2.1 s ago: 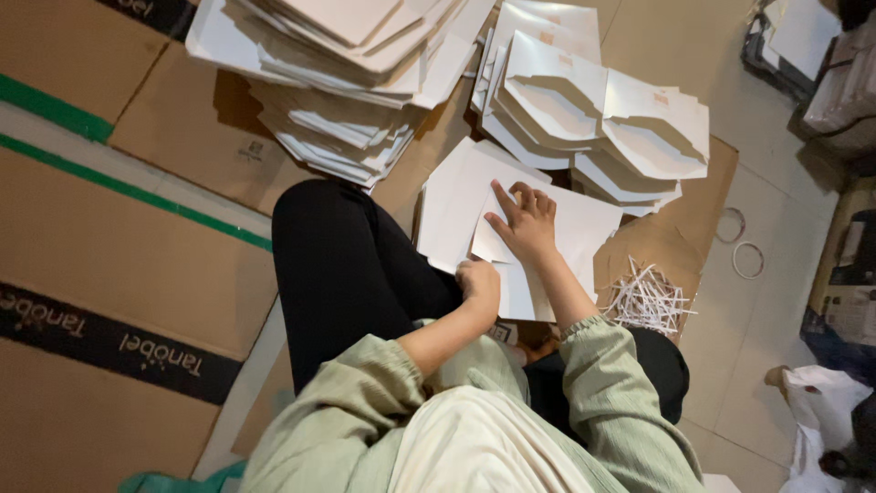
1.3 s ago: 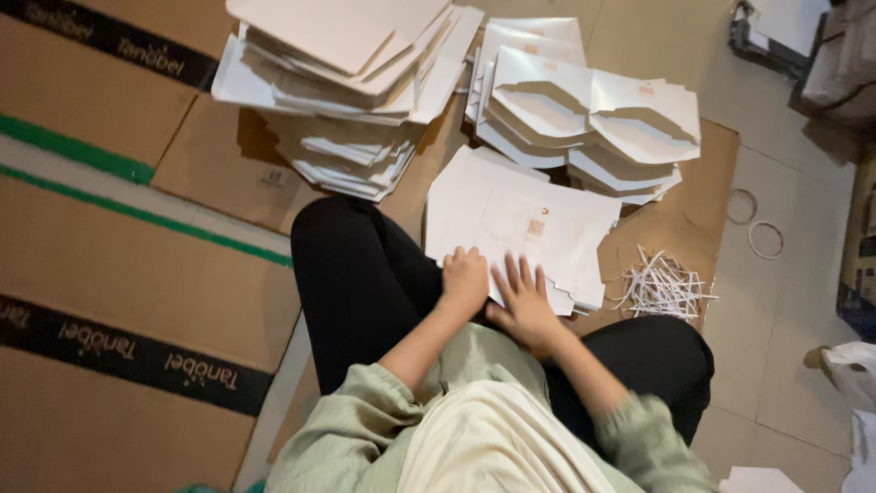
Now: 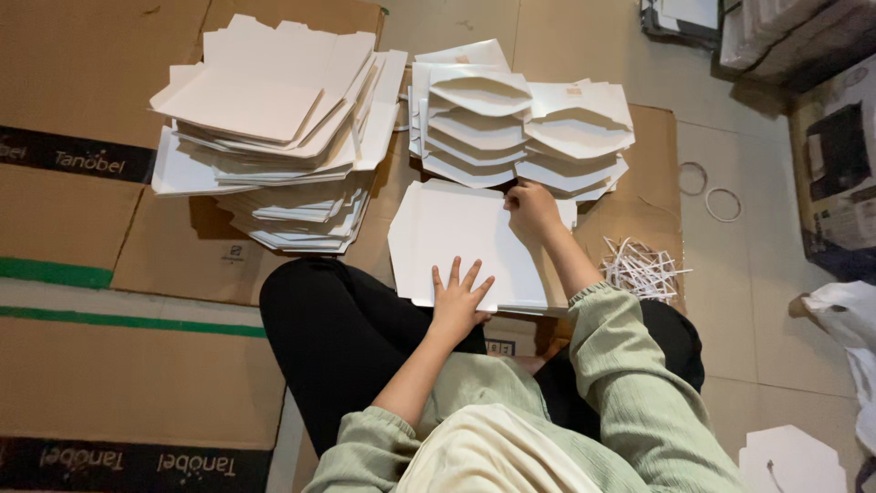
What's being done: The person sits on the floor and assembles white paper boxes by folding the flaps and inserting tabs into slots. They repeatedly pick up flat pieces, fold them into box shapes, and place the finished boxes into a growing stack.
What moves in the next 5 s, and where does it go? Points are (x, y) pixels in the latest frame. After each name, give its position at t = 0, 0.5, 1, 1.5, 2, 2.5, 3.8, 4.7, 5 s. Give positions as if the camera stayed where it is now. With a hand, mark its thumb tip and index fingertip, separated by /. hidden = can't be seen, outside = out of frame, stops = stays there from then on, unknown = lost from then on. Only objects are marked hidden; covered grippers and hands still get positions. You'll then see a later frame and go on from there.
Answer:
white paper box: (482, 246) (481, 245) (484, 253) (487, 251) (487, 249) (483, 251) (456, 243) (491, 239) (493, 251)
left hand: (487, 318)/(491, 281) (488, 316)/(492, 280) (487, 319)/(492, 284) (488, 319)/(493, 282) (460, 303)/(468, 304) (478, 297)/(481, 300) (434, 286)/(422, 274) (458, 255)/(443, 224) (465, 256)/(457, 245)
right hand: (506, 204)/(508, 201) (508, 201)/(508, 201) (527, 209)/(522, 206) (509, 304)/(507, 305) (643, 261)/(645, 261) (569, 277)/(570, 277) (465, 296)/(473, 247) (484, 192)/(477, 181) (465, 219)/(458, 207)

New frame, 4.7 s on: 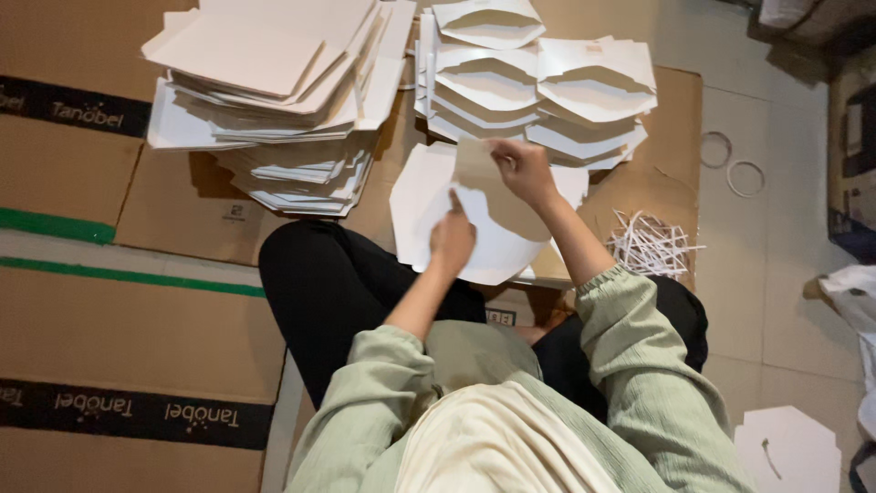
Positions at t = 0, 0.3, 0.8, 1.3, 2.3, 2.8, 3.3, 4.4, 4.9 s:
white paper box: (495, 208) (494, 218) (484, 223) (482, 230) (595, 92) (611, 91) stops
left hand: (461, 224)/(447, 191) (470, 225)/(462, 213) (452, 279)/(444, 254) (452, 272)/(449, 270) (469, 261)/(475, 257) (479, 274)/(482, 251) (473, 284)/(486, 245) (468, 292)/(487, 249) (463, 285)/(484, 258)
right hand: (490, 157)/(483, 144) (469, 185)/(462, 173) (447, 219)/(451, 176) (459, 286)/(454, 241) (584, 158)/(564, 129) (533, 166)/(530, 156) (518, 170)/(519, 172) (513, 275)/(511, 270) (510, 273)/(510, 268)

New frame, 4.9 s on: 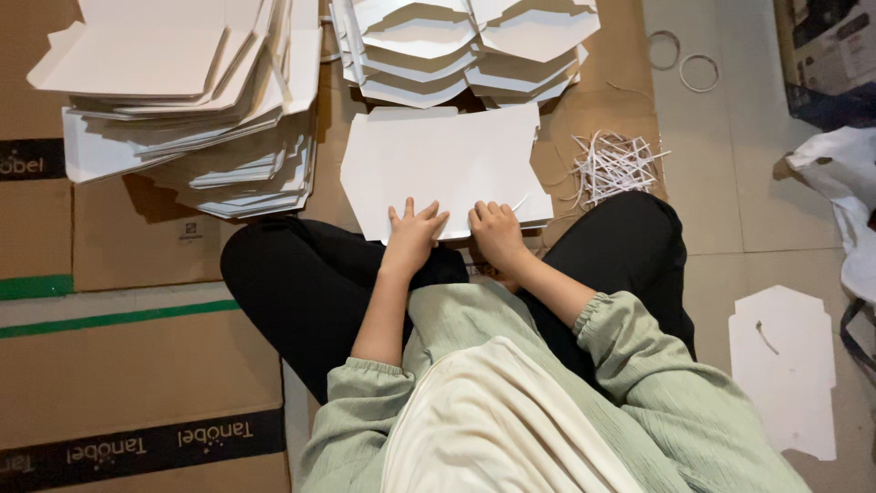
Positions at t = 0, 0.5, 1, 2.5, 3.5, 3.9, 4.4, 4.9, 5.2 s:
white paper box: (446, 171) (445, 169) (443, 172) (417, 170) (450, 181) (457, 181) (446, 177) (455, 175) (469, 161)
left hand: (433, 249)/(447, 216) (439, 240)/(443, 217) (441, 229)/(448, 224) (393, 217)/(389, 216) (416, 181)/(387, 150) (426, 179)/(417, 174) (422, 241)/(407, 220) (418, 230)/(417, 224) (376, 209)/(387, 194)
right hand: (478, 225)/(477, 221) (485, 228)/(482, 217) (575, 168)/(575, 154) (450, 222)/(435, 166) (443, 144)/(415, 132) (421, 98)/(413, 101) (403, 178)/(396, 137) (429, 237)/(417, 201) (501, 216)/(471, 191)

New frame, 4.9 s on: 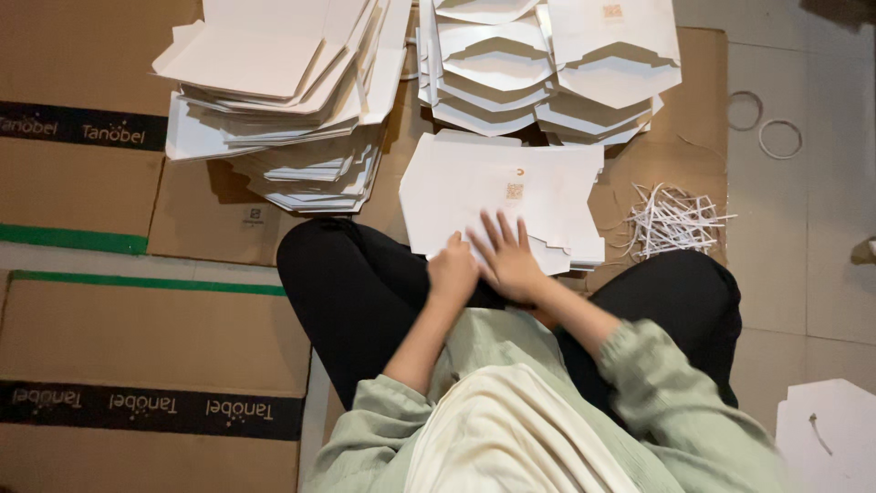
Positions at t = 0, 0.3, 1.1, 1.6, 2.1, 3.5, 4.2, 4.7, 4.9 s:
white paper box: (512, 210) (529, 200) (494, 78) stops
white paper box: hidden (442, 201) (496, 202) stops
left hand: (464, 255)/(464, 249) (429, 230)/(442, 217) (495, 272)/(501, 242) (497, 277)/(509, 245) (499, 276)/(511, 244) (492, 255)/(484, 258) (479, 262)/(502, 256) stops
right hand: (475, 265)/(469, 228) (550, 256)/(525, 228) (533, 148)/(533, 140) (529, 152)/(531, 145) (533, 247)/(534, 243) (574, 223)/(589, 218) (575, 227)/(551, 205) (596, 234)/(582, 199) (605, 238)/(586, 218)

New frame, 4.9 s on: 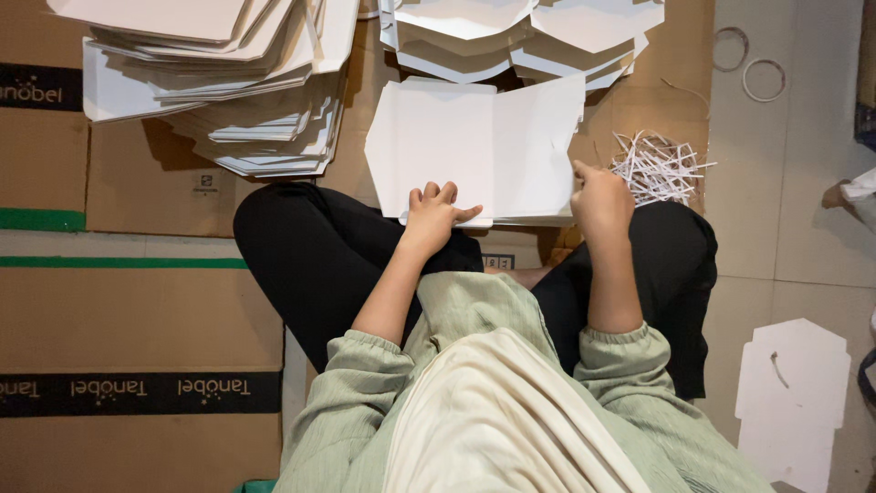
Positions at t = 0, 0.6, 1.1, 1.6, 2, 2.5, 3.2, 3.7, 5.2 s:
white paper box: (475, 151) (475, 153) (455, 150) (451, 150) (445, 149) (441, 149) (495, 165) (502, 167) (508, 157)
left hand: (457, 221)/(478, 214) (455, 222)/(477, 214) (450, 208)/(454, 200) (444, 222)/(407, 188) (410, 192)/(404, 192) (423, 206)/(402, 191) (432, 168)/(409, 135) (457, 166)/(435, 135) (433, 198)/(440, 183)
right hand: (587, 190)/(567, 169) (564, 193)/(555, 177) (487, 210)/(480, 138) (482, 212)/(476, 141) (468, 207)/(470, 142) (437, 213)/(463, 142) (466, 122)/(452, 115) (455, 91)/(444, 92) (511, 229)/(487, 204)

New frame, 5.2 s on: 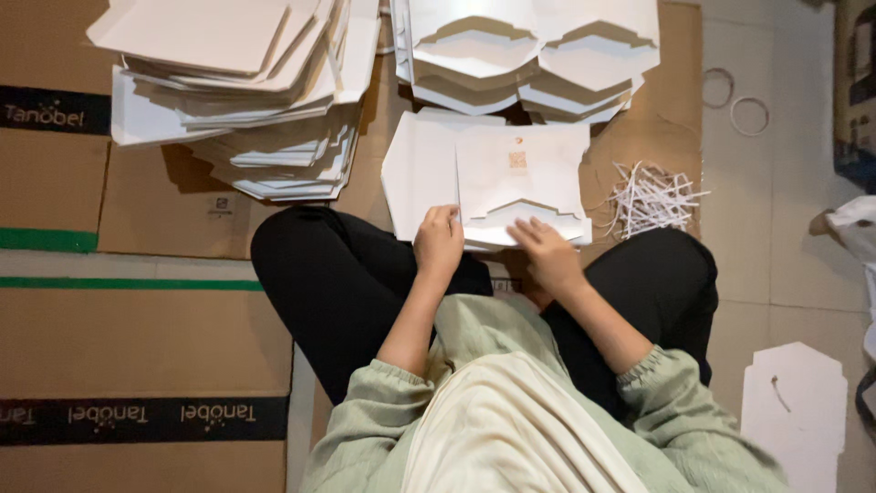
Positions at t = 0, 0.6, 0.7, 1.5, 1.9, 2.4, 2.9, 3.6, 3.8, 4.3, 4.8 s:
white paper box: (520, 185) (475, 29) (491, 39) stops
white paper box: (422, 171) (477, 182) (478, 185) (483, 182) (492, 183) (500, 187) (496, 182) (495, 182) (494, 180) (488, 180) (474, 177)
left hand: (452, 223)/(458, 209) (473, 232)/(479, 223) (487, 244)/(484, 219) (492, 262)/(499, 225) (495, 260)/(502, 226) (493, 263)/(496, 232) (479, 252)/(481, 244) (484, 238)/(490, 231) (486, 239)/(490, 240) (475, 240)/(485, 242) (462, 247)/(432, 217)
right hand: (527, 254)/(505, 230) (494, 103)/(470, 68) (510, 106)/(504, 87) (523, 126)/(522, 123) (527, 243)/(526, 237) (526, 246)/(525, 244) (525, 244)/(525, 241) (604, 195)/(608, 188) (583, 200)/(581, 202) (534, 218)/(520, 168) (505, 236)/(492, 177)

